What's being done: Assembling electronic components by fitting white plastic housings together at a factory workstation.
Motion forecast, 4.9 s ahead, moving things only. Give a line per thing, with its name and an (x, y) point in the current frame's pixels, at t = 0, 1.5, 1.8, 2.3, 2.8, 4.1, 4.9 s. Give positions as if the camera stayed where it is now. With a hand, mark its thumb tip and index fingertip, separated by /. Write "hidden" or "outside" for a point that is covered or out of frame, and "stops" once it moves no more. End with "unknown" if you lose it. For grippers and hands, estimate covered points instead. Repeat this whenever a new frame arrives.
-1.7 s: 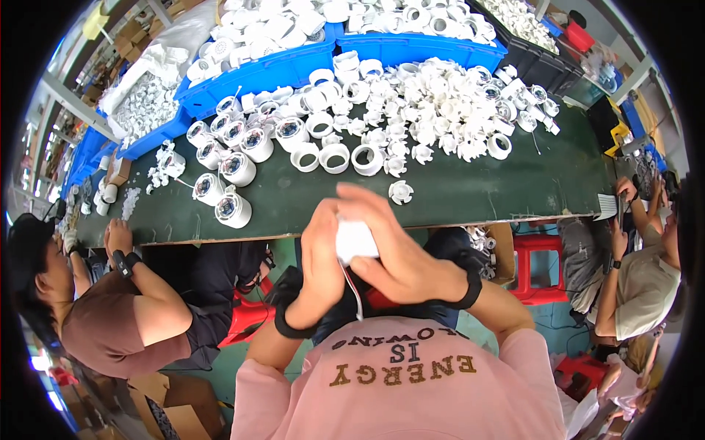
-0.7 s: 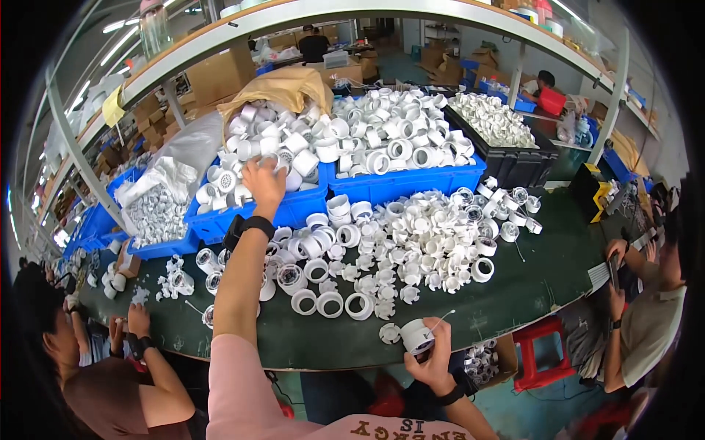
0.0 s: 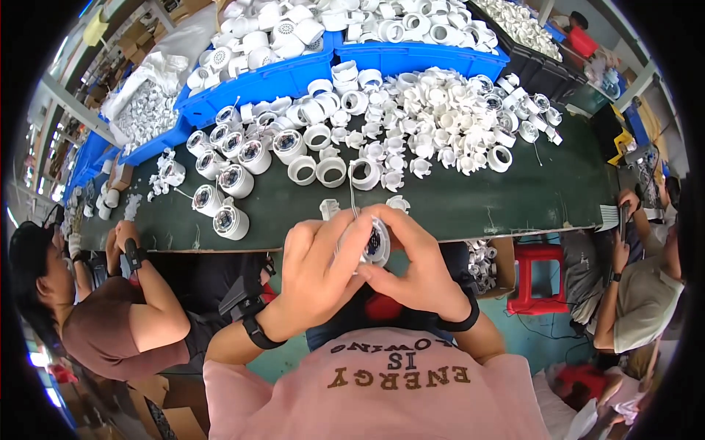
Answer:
white cylindrical outer housing: (361, 242) (254, 235) (241, 222) stops
small round wired module: hidden (527, 132) (523, 142) (449, 199) (415, 203) (322, 249) (336, 258)
white pronged plastic insert: (398, 205) (398, 205) (398, 205) (403, 211) (403, 214) (321, 268) (344, 263)
white plastic ring sleeve: (363, 174) (363, 174) (363, 174) (363, 174) (363, 174) (366, 183) (363, 260)
left hand: (357, 261)/(363, 213) (246, 230)/(245, 219) (229, 218)/(214, 211) (402, 235)/(401, 209) (397, 241)/(391, 223) (311, 238)/(323, 236) (320, 234)/(346, 240)
right hand: (365, 266)/(370, 210) (522, 137)/(531, 126) (516, 141)/(530, 133) (462, 193)/(464, 192) (424, 209)/(419, 182) (367, 197)/(372, 190) (362, 284)/(360, 250)

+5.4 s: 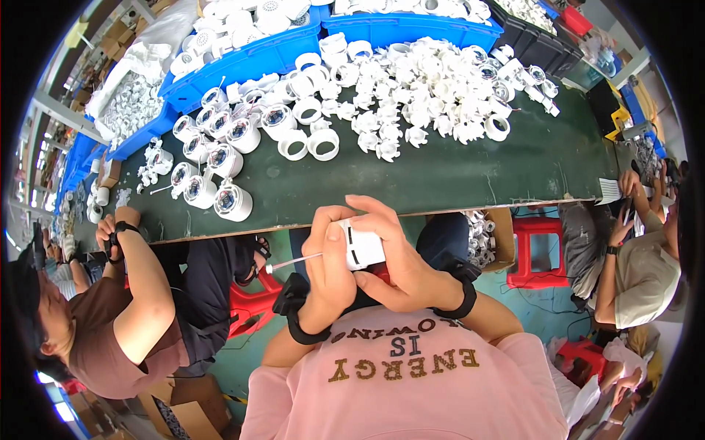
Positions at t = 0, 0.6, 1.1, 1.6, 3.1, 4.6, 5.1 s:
white cylindrical outer housing: hidden hidden hidden (270, 22) (347, 246) (223, 190) (223, 190)
white plastic ring sleeve: (365, 243) (354, 178) (407, 192) (406, 182) (369, 246) hidden hidden
left hand: (330, 223)/(351, 216) (344, 168)/(348, 162) (287, 32)/(267, 26) (285, 20)/(274, 16) (369, 261)/(341, 220) (283, 179)/(280, 176) (277, 178)/(276, 176)
right hand: (360, 273)/(355, 222) (368, 220)/(373, 161) (393, 201)/(415, 169) (397, 199)/(417, 161) (359, 281)/(365, 224) (375, 197)/(369, 194) (375, 198)/(371, 195)

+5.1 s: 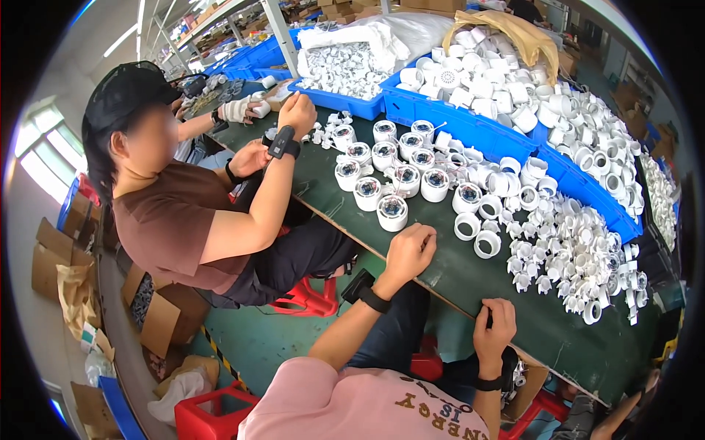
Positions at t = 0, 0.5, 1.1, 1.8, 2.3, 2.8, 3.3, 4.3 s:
left hand: (432, 236)/(433, 233) (432, 235)/(432, 232) (432, 236)/(431, 233) (389, 220)/(376, 198) (319, 204)/(298, 192) (410, 234)/(412, 230) (415, 236)/(414, 232) (340, 261)/(337, 247)

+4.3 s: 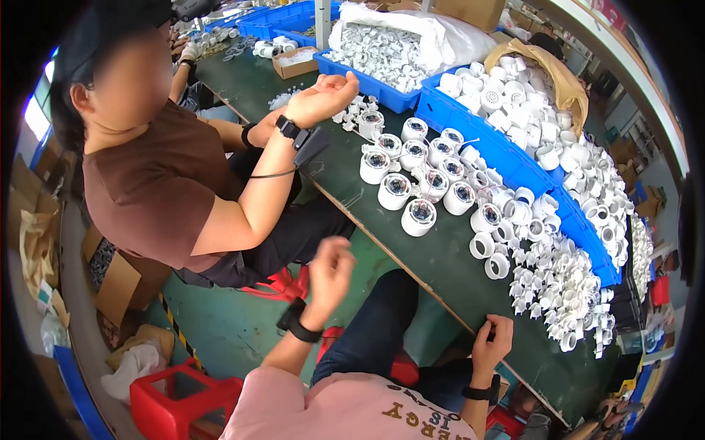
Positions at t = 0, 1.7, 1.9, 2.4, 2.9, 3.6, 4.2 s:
assembled white cylindrical unit: (486, 217) (486, 217) (486, 217) (484, 216) (446, 200) (453, 206) (453, 206)
small round wired module: hidden hidden hidden hidden hidden (596, 350) (554, 331)
left hand: (347, 257)/(346, 242) (434, 230)/(437, 223) (415, 218)/(417, 209) (485, 229)/(484, 202) (446, 210)/(455, 185) (456, 268)/(474, 242) (465, 276)/(477, 252)
right hand: (491, 322)/(492, 319) (487, 326)/(488, 321) (487, 325)/(489, 321) (483, 323)/(486, 320) (481, 324)/(485, 320) (592, 349)/(603, 349) (551, 335)/(564, 326)

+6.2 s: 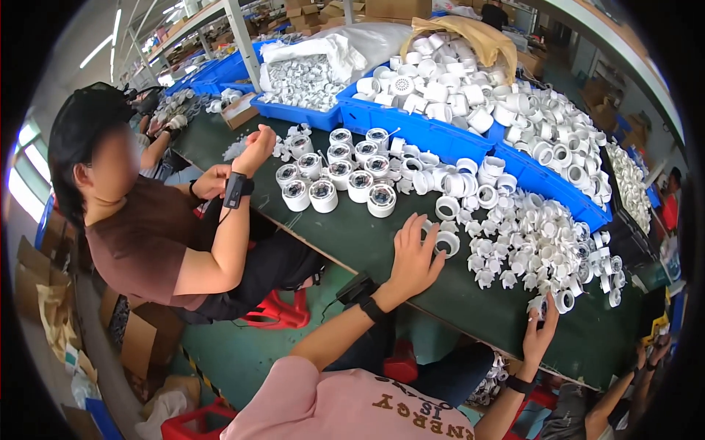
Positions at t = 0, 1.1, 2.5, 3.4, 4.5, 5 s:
small round wired module: (538, 307) (521, 176) (544, 301) (525, 292) (435, 292) (446, 323)
white plastic ring sleeve: hidden hidden hidden hidden (490, 264) (463, 331)
white pronged plastic insert: hidden (535, 302) (535, 302) (513, 296) (436, 306) (451, 326)
left hand: (442, 252)/(437, 224) (522, 411)/(538, 387) (359, 322)/(361, 319) (413, 332)/(421, 320) (423, 269)/(450, 272) (453, 297)/(460, 310)
right hand: (537, 310)/(549, 292) (510, 193)/(515, 169) (542, 303)/(553, 289) (519, 297)/(533, 283) (506, 264)/(499, 242) (453, 346)/(476, 314)

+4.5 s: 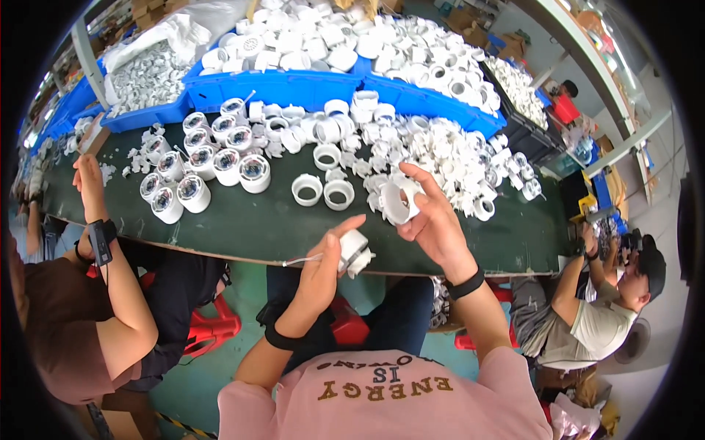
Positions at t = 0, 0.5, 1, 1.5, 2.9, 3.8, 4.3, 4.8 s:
small round wired module: (352, 249) (380, 277) (393, 299) hidden hidden hidden hidden hidden
white plastic ring sleeve: (400, 200) (401, 278) (410, 301) (392, 246) (438, 290) (390, 309) hidden hidden
white cylindrical outer housing: hidden hidden hidden hidden (414, 297) (386, 303) (360, 268) (214, 217)
white pronged plastic insert: (360, 263) (386, 278) hidden hidden hidden hidden hidden hidden
left hand: (330, 230)/(359, 222) (377, 249)/(387, 257) (392, 283)/(396, 273) (399, 265)/(387, 226) (382, 298)/(406, 296) (357, 311)/(366, 278) (356, 269)/(342, 243) (208, 201)/(207, 202)
right hand: (419, 195)/(402, 175) (399, 297)/(408, 257) (399, 326)/(410, 264) (380, 261)/(402, 226) (436, 320)/(420, 271) (376, 342)/(387, 278) (376, 293)/(388, 254) (482, 189)/(489, 180)

